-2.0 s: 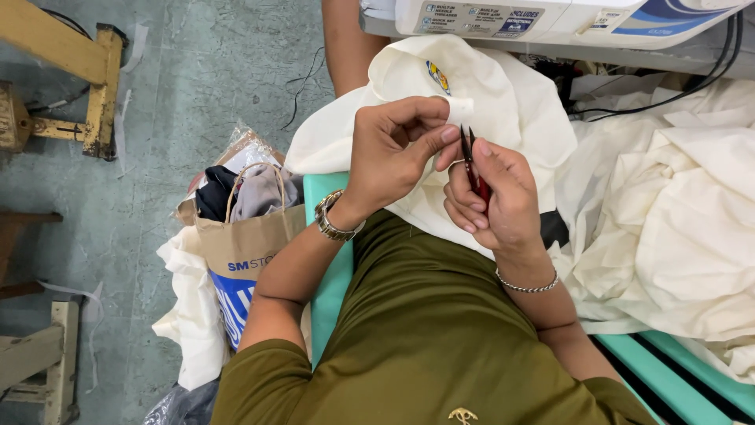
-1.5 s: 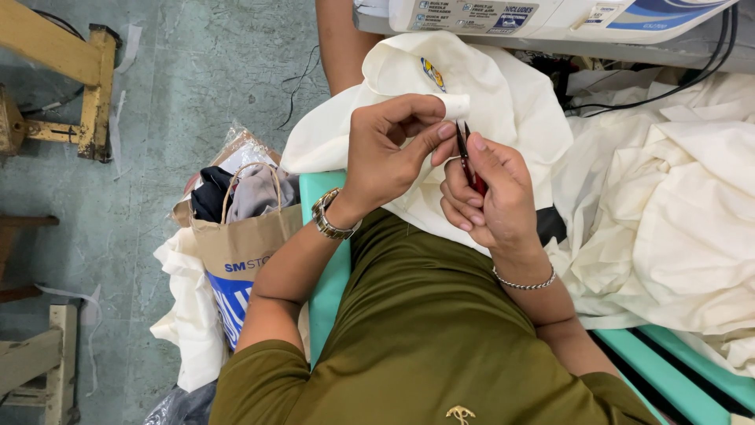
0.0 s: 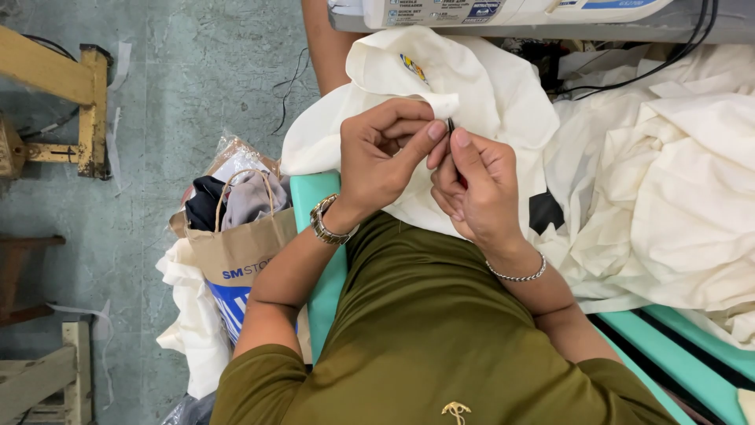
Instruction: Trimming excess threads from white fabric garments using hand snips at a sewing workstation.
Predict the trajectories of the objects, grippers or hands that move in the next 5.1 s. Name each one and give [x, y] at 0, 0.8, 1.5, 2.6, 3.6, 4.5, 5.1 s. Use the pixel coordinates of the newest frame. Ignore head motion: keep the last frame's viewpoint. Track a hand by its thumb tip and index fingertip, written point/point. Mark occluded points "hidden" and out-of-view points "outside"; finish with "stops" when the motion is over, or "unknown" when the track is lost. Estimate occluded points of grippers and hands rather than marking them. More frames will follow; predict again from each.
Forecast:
white garment with embroidered logo: [441, 111] [432, 111] [434, 111] [434, 111] [431, 116] [418, 116] [428, 119]
red-handled thread snips: [457, 159] [449, 154] [448, 154] [453, 154] [471, 143] [455, 163] [442, 172]
left hand: [434, 125]/[436, 117] [434, 124]/[435, 121] [433, 122]/[435, 120] [429, 120]/[434, 114] [424, 124]/[425, 104] [389, 88]/[394, 112] [429, 125]/[421, 128]
right hand: [460, 132]/[429, 161] [455, 131]/[428, 166] [453, 129]/[429, 165] [458, 123]/[430, 159] [454, 128]/[445, 134] [426, 154]/[435, 164] [449, 145]/[416, 165]

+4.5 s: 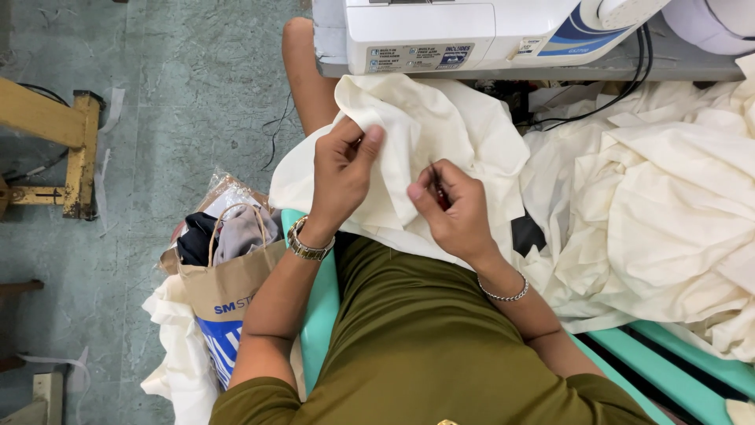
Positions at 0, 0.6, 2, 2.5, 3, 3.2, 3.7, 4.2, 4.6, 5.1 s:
left hand: [376, 128]/[381, 148] [414, 160]/[407, 163] [411, 159]/[406, 164] [409, 159]/[409, 162] [410, 161]/[411, 159] [414, 160]/[415, 154] [415, 156]/[418, 158] stops
right hand: [413, 185]/[422, 194] [433, 176]/[404, 196] [430, 170]/[402, 190] [429, 168]/[401, 187] [432, 164]/[406, 188] [437, 162]/[410, 188] [438, 166]/[413, 190] [435, 164]/[416, 197] stops

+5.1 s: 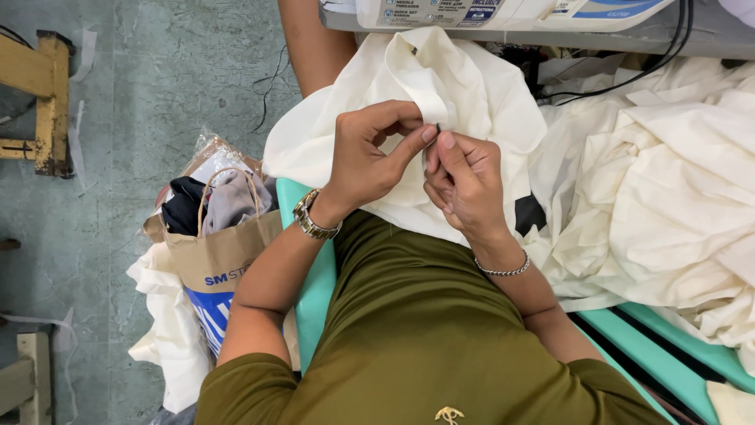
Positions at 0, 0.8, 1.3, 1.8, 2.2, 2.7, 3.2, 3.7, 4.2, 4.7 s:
right hand: [447, 132]/[429, 170] [454, 133]/[429, 168] [462, 140]/[429, 167] [461, 158]/[467, 140] [456, 151]/[444, 147] [458, 139]/[429, 151] [453, 137]/[431, 145] [450, 139]/[439, 149] stops

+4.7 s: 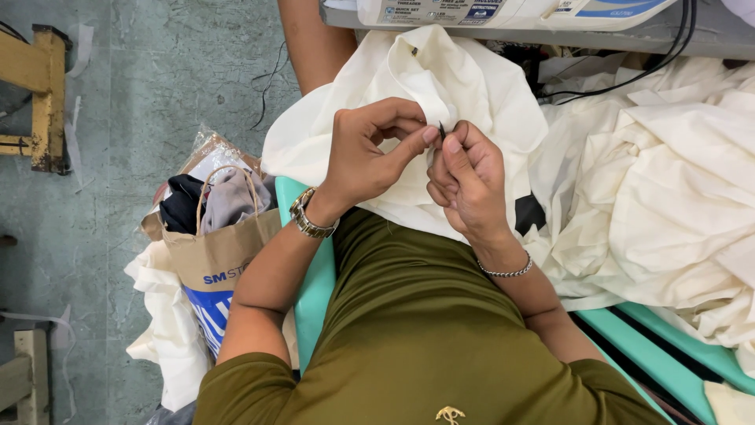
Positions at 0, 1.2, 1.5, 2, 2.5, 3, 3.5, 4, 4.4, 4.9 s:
white garment with embroidered logo: [431, 116] [428, 117] [427, 118] [426, 118] [426, 118] [430, 122] [421, 129] [430, 122] [429, 155] [421, 142]
red-handled thread snips: [449, 159] [448, 162] [449, 163] [447, 164] [446, 164] [454, 160] [445, 171] [486, 133] [593, 79] [551, 85]
left hand: [433, 128]/[430, 124] [432, 129]/[426, 134] [433, 129]/[428, 136] [430, 130]/[426, 136] [429, 128]/[424, 135] [425, 127]/[427, 116] [409, 105]/[410, 100] [442, 165]/[449, 173] [376, 286]/[397, 287] [286, 87]/[287, 71]
right hand: [451, 138]/[441, 151] [450, 140]/[438, 149] [452, 143]/[440, 152] [448, 143]/[438, 152] [448, 142]/[436, 153] [463, 143]/[451, 140] [417, 163]/[428, 169] [470, 117]/[494, 100] [568, 83]/[570, 63] [569, 85]/[534, 68]

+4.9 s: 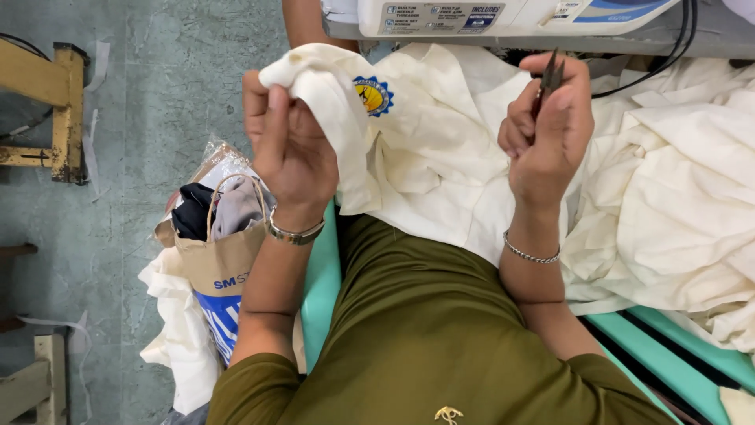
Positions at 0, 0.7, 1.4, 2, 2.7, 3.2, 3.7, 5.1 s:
white garment with embroidered logo: [419, 148] [433, 125] [433, 123] [439, 124] [426, 119] stops
red-handled thread snips: [545, 90] [457, 180] [455, 177] [457, 177] [461, 173] stops
left hand: [287, 97]/[288, 82] [439, 138]/[441, 129] [438, 138]/[443, 135] [439, 134]/[443, 140] [447, 144]/[450, 136] [445, 140]/[451, 133] [441, 139]/[448, 131] [440, 140]/[446, 142]
right hand: [561, 89]/[528, 73] [465, 158]/[429, 166] [463, 156]/[427, 165] [464, 153]/[436, 167] [466, 153]/[443, 177] [467, 150]/[442, 176] [464, 147]/[445, 176] [467, 147]/[441, 170]

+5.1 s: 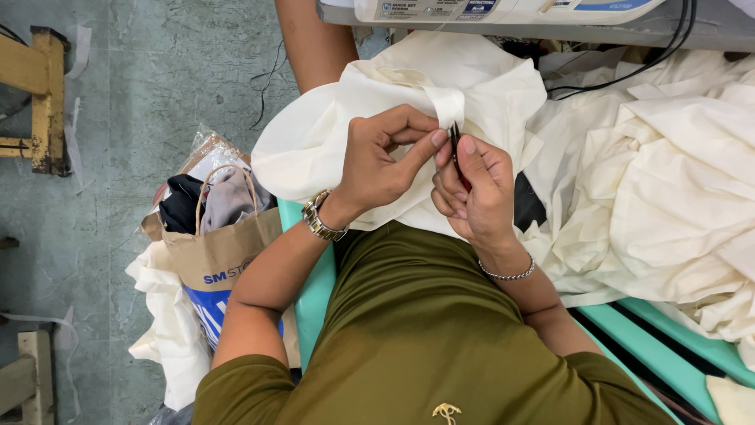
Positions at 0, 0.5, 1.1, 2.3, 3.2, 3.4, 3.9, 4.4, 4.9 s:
white garment with embroidered logo: [427, 104] [425, 105] [426, 103] [427, 100] [433, 106] [435, 113] [429, 131] [426, 120] [433, 117]
red-handled thread snips: [459, 163] [458, 161] [481, 142] [461, 168] [455, 164] [469, 145] [423, 183] [469, 179] [456, 173]
left hand: [439, 131]/[445, 133] [438, 132]/[445, 132] [441, 132]/[446, 134] [445, 128]/[447, 124] [439, 125]/[442, 124] [435, 123]/[438, 123] [411, 112]/[405, 135] [428, 134]/[426, 128] [440, 132]/[441, 126]
right hand: [467, 139]/[440, 162] [465, 138]/[443, 167] [461, 138]/[455, 142] [471, 140]/[431, 160] [463, 139]/[437, 168] [468, 136]/[447, 144] [403, 181]/[413, 186] [477, 153]/[440, 170] [464, 148]/[430, 162]

